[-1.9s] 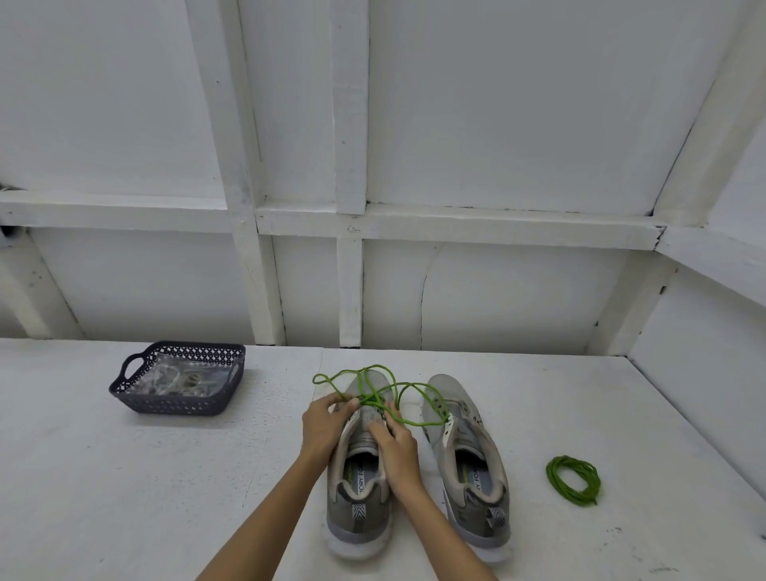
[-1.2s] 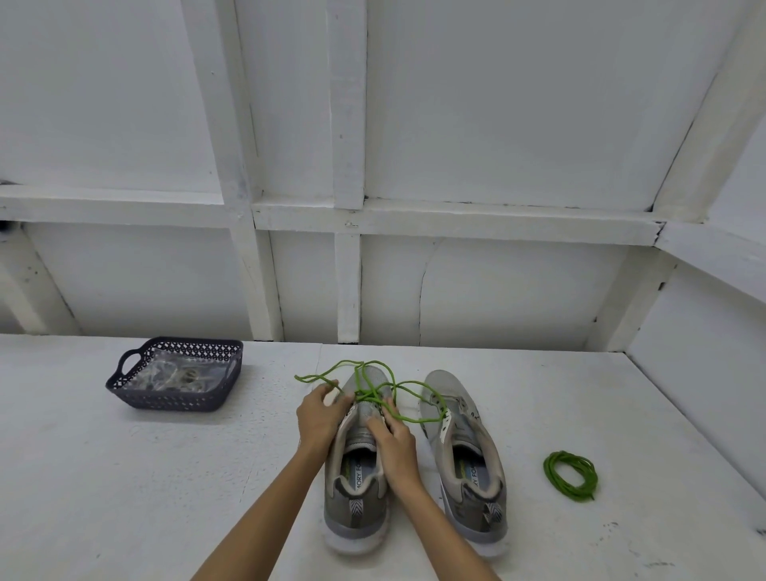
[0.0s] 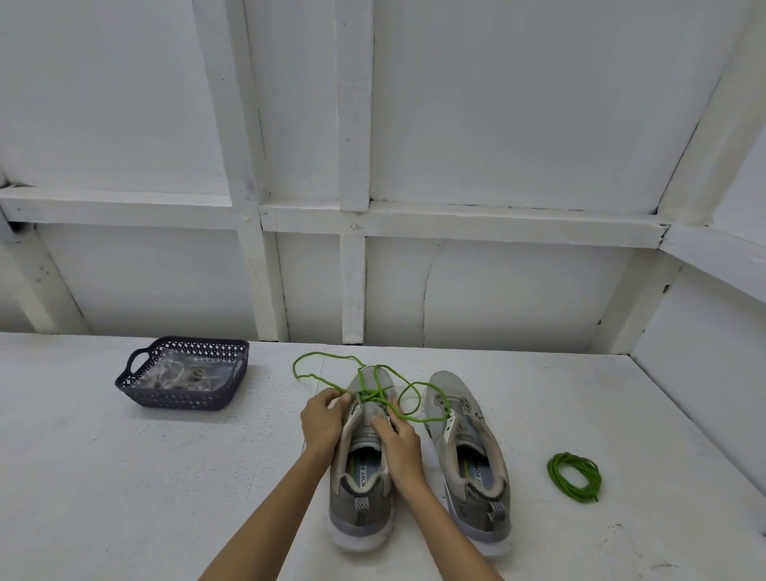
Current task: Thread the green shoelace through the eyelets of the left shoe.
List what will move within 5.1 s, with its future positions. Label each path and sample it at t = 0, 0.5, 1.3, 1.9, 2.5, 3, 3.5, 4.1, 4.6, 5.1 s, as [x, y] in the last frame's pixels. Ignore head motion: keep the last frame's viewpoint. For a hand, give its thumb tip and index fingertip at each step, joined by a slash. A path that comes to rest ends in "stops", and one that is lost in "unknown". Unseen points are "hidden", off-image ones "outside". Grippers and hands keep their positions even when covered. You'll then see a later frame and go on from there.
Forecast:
left hand: [348, 392]/[351, 401] [337, 384]/[339, 393] [353, 401]/[362, 414] [366, 404]/[364, 420] [362, 417]/[358, 410] [363, 416]/[364, 407] [364, 418]/[365, 402] [362, 420]/[361, 413] [362, 419]/[364, 412] [364, 419]/[370, 409]
right hand: [374, 418]/[386, 398] [373, 415]/[385, 397] [394, 406]/[383, 389] [393, 380]/[391, 381] [392, 392]/[389, 395] [402, 381]/[399, 389] [400, 369]/[403, 383] [381, 385]/[395, 395] [400, 375]/[405, 382] [409, 373]/[405, 376]

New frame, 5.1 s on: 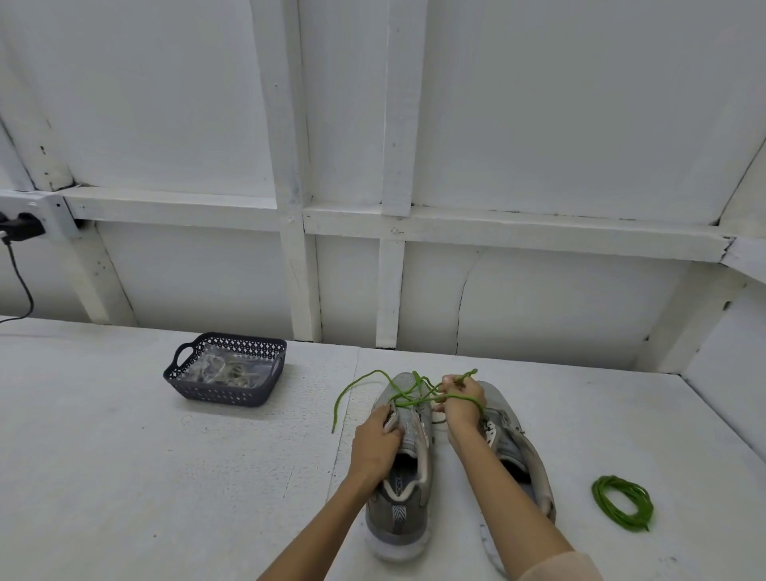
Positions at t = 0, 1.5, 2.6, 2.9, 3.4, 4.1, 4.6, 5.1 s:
green shoelace: [414, 397] [424, 396] [436, 396] [438, 396] [441, 396] [441, 398] [439, 397] [435, 393]
left hand: [401, 426]/[408, 417] [399, 424]/[400, 415] [401, 424]/[403, 416] [385, 397]/[392, 404] [381, 394]/[383, 392] [390, 390]/[385, 397] [386, 390]/[385, 393] [380, 379]/[382, 383]
right hand: [446, 382]/[442, 384] [441, 382]/[441, 393] [451, 387]/[449, 397] [435, 411]/[431, 418] [402, 412]/[416, 401] [399, 414]/[411, 416] [400, 411]/[415, 406] [406, 415]/[429, 402]

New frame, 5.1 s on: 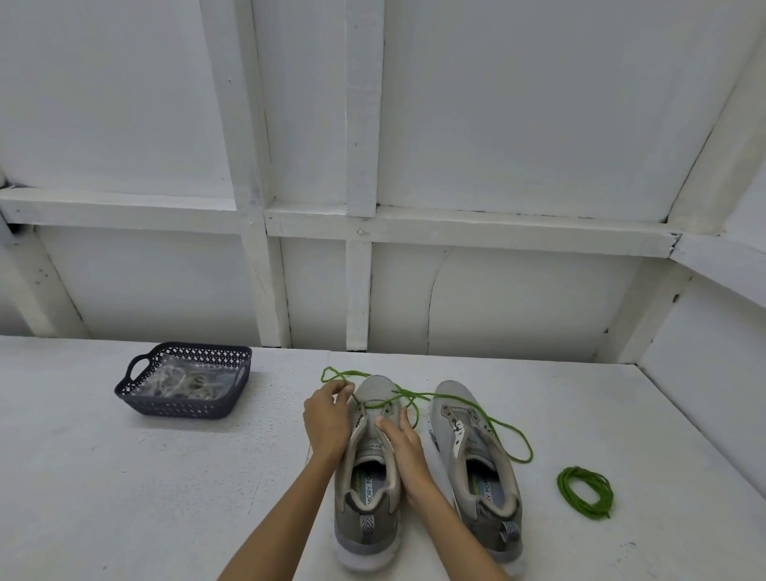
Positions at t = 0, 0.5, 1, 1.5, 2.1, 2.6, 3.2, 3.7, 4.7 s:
green shoelace: [405, 395] [401, 393] [396, 389] [394, 388] [396, 388] [393, 387] stops
left hand: [348, 384]/[352, 388] [341, 381]/[341, 383] [357, 391]/[350, 390] [359, 399]/[358, 396] [343, 388]/[347, 382] [345, 391]/[351, 389] [345, 390]/[344, 387] [346, 409]/[349, 396] [352, 392]/[353, 397]

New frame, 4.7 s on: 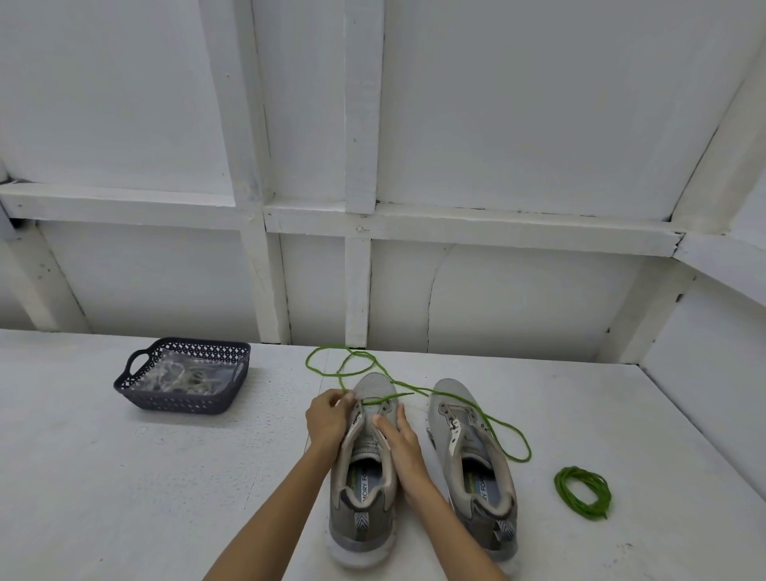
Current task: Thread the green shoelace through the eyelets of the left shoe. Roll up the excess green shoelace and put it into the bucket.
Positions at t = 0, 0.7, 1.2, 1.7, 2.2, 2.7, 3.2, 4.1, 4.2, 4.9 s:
green shoelace: [389, 380] [387, 375] [385, 373] [378, 373] [372, 361] [361, 408] [384, 388] [378, 417] [380, 422] [391, 408]
left hand: [349, 390]/[350, 395] [334, 370]/[337, 369] [337, 368]/[345, 363] [371, 370]/[383, 364] [383, 372]/[399, 365] [387, 349]/[419, 354] [416, 406]/[448, 424] [415, 397]/[440, 409] [419, 401]/[444, 414] [416, 437]/[452, 409]
right hand: [374, 419]/[396, 403] [373, 417]/[398, 402] [372, 417]/[397, 403] [375, 392]/[385, 379] [378, 384]/[377, 383] [371, 459]/[368, 455] [398, 360]/[393, 360] [397, 373]/[376, 365] [390, 384]/[374, 386] [400, 373]/[394, 375]

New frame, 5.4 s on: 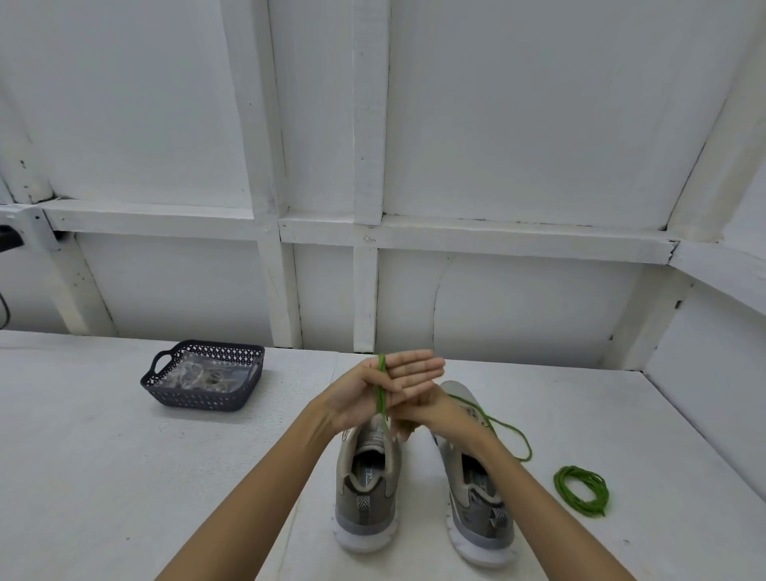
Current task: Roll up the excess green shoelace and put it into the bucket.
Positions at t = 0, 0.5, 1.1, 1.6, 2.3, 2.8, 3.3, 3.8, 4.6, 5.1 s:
green shoelace: [382, 394] [379, 403] [390, 405] [380, 386] [395, 401] [392, 391] [385, 387] [394, 394] [390, 384] [389, 377]
left hand: [402, 398]/[435, 360] [393, 401]/[429, 380] [384, 339]/[450, 397] [366, 320]/[434, 365] [387, 332]/[451, 389] [376, 322]/[447, 368] [373, 325]/[431, 367] [388, 328]/[450, 386] [376, 322]/[439, 363] [383, 321]/[427, 372]
right hand: [399, 421]/[396, 427] [388, 396]/[390, 408] [390, 363]/[391, 365] [391, 426]/[391, 432] [391, 357]/[394, 361] [404, 414]/[402, 407] [403, 415]/[404, 423] [398, 345]/[404, 352] [407, 418]/[403, 425] [410, 370]/[408, 365]

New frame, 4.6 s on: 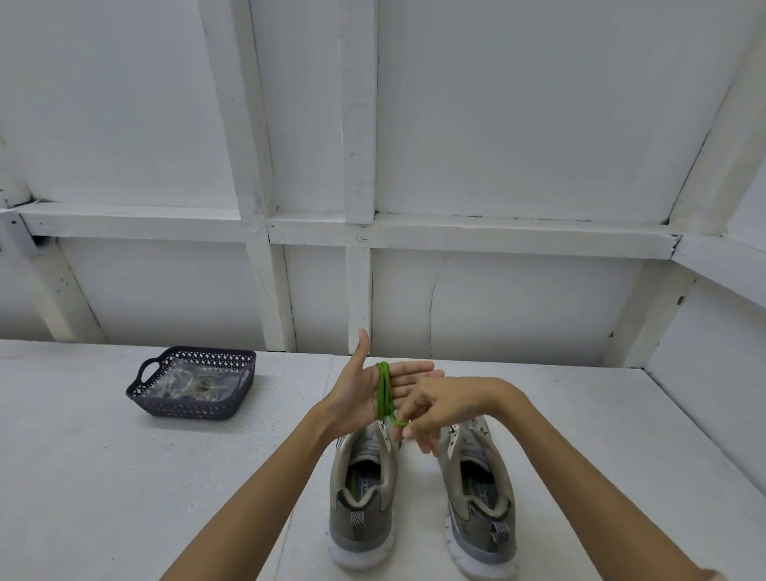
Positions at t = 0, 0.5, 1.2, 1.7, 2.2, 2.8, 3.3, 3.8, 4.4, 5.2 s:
green shoelace: [384, 393] [383, 385] [389, 391] [401, 388] [402, 367] [374, 372] [395, 395] [391, 386] [384, 387] [378, 369]
left hand: [369, 328]/[435, 369] [375, 326]/[422, 378] [390, 326]/[448, 397] [402, 320]/[464, 392] [391, 302]/[461, 342] [358, 312]/[414, 338] [387, 326]/[455, 391] [392, 324]/[446, 378] [379, 327]/[439, 378] [361, 307]/[429, 344]
right hand: [402, 429]/[398, 436] [405, 378]/[403, 372] [402, 367]/[404, 372] [432, 338]/[417, 336] [399, 405]/[403, 412] [393, 431]/[398, 439] [393, 334]/[399, 339] [398, 406]/[391, 402] [390, 402]/[388, 419] [386, 412]/[378, 436]

